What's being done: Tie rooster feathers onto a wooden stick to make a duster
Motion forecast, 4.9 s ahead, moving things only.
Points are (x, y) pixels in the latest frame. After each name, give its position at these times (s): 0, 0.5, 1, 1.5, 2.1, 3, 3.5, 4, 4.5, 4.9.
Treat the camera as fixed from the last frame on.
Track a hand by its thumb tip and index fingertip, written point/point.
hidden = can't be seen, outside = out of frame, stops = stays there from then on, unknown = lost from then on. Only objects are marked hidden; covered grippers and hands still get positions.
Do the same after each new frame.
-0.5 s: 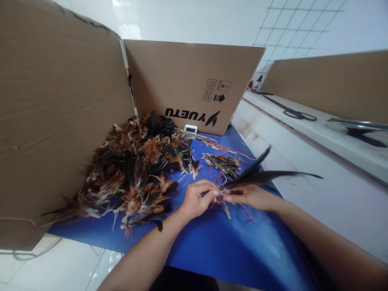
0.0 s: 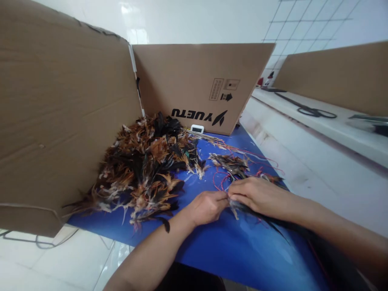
bunch of long black feathers with string: (258, 213) (257, 182) (275, 201) (264, 190) (244, 164) (241, 166) (235, 169) (233, 169) (235, 171) (230, 174)
left hand: (224, 206)/(229, 209) (227, 193)/(227, 199) (219, 201)/(224, 205) (231, 198)/(229, 203) (218, 189)/(223, 189) (223, 187)/(219, 189) (221, 190)/(220, 193) (222, 190)/(221, 191) (223, 191)/(221, 193) (225, 191)/(223, 193)

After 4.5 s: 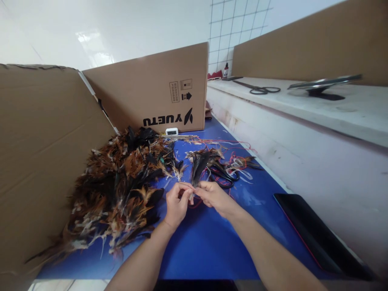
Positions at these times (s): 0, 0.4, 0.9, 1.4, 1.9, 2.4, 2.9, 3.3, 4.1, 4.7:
bunch of long black feathers with string: (199, 167) (196, 171) (190, 174) (187, 174) (188, 174) (191, 176) (192, 177) (195, 175) (213, 176) (218, 187)
right hand: (192, 188)/(196, 195) (197, 188)/(199, 194) (199, 188)/(198, 195) (199, 190)/(199, 195) (200, 191)/(196, 187) (199, 189)/(198, 194) (199, 192)/(195, 193) (199, 192)/(194, 191) (200, 191)/(193, 188) (198, 190)/(194, 193)

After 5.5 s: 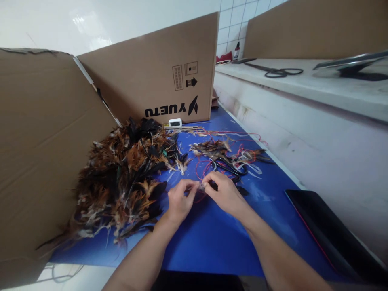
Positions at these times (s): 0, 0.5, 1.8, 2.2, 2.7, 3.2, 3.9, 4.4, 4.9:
bunch of long black feathers with string: (226, 186) (225, 190) (215, 176) stops
thin wooden stick: hidden hidden hidden hidden hidden hidden (183, 129) (189, 122) (185, 170)
left hand: (197, 187)/(196, 185) (194, 182)/(188, 181) (197, 186)/(197, 182) (203, 193)/(203, 185) (206, 192)/(203, 184) (204, 193)/(203, 186) (202, 191)/(201, 186) (196, 182)/(199, 181) (186, 175)/(192, 169)
right hand: (207, 184)/(205, 187) (207, 184)/(206, 187) (202, 152)/(197, 154) (202, 129)/(200, 129) (197, 129)/(197, 130) (196, 128)/(197, 129) (187, 131)/(189, 132) (211, 126)/(213, 131) (209, 192)/(214, 200)

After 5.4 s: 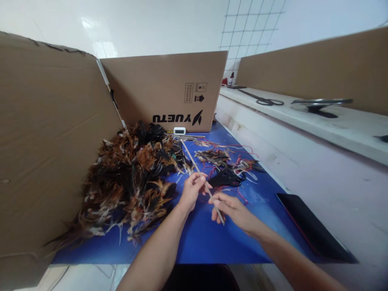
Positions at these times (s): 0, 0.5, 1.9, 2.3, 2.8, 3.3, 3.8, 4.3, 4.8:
thin wooden stick: (203, 182) (203, 187) (127, 229) (122, 224) (126, 215) (117, 207) (125, 195) (142, 189) (169, 195)
black-green rooster feather tuft: hidden hidden hidden hidden hidden hidden hidden (160, 163) (188, 164)
left hand: (205, 177)/(207, 177) (205, 177)/(206, 179) (137, 234)/(136, 233) (133, 228)/(128, 224) (135, 221)/(133, 224) (125, 209)/(125, 206) (131, 199)/(130, 201) (158, 192)/(152, 194) (178, 195)/(177, 197)
right hand: (213, 199)/(210, 203) (219, 181)/(216, 179) (210, 199)/(205, 197) (162, 234)/(154, 227) (173, 205)/(172, 209) (183, 194)/(173, 189) (185, 182)/(180, 187) (182, 190)/(178, 186) (186, 186)/(188, 192)

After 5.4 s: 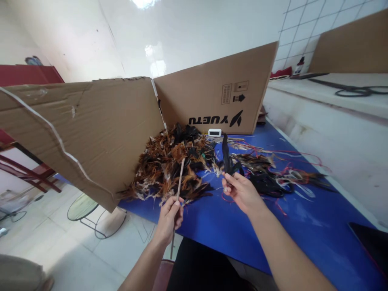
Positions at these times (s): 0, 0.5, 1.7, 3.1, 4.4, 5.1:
thin wooden stick: (177, 204) (206, 210) (221, 205) (222, 203) (223, 207) (223, 209)
black-green rooster feather tuft: (229, 160) (239, 159) (243, 153) (237, 156) (239, 157) (238, 162)
left hand: (181, 200)/(183, 201) (211, 206)/(214, 205) (237, 174)/(237, 182) (230, 173)/(231, 179) (237, 178)/(242, 186) (236, 181)/(243, 185)
right hand: (225, 175)/(224, 176) (228, 179)/(225, 180) (236, 169)/(238, 176) (242, 175)/(243, 175) (236, 173)/(236, 174) (237, 174)/(238, 175)

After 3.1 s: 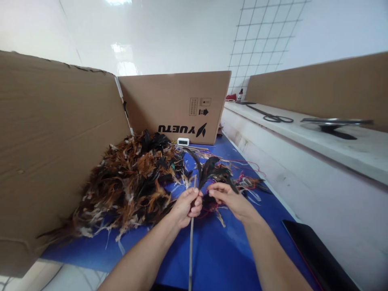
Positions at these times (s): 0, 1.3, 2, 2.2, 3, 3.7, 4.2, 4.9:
thin wooden stick: (192, 226) (194, 231) (194, 234) (192, 234) (193, 235) (194, 234) stops
black-green rooster feather tuft: (205, 170) (207, 171) (206, 176) (207, 175) (209, 176) (203, 179) hidden hidden
left hand: (200, 189)/(200, 195) (206, 195)/(210, 203) (205, 197)/(212, 202) (205, 198)/(214, 201) (205, 199)/(213, 203) (204, 199)/(204, 203) unknown
right hand: (210, 190)/(210, 189) (205, 188)/(205, 189) (206, 190)/(206, 190) (205, 190)/(206, 190) (205, 192)/(204, 191) (204, 188)/(206, 185) (139, 193)/(134, 196) (149, 177)/(149, 179)

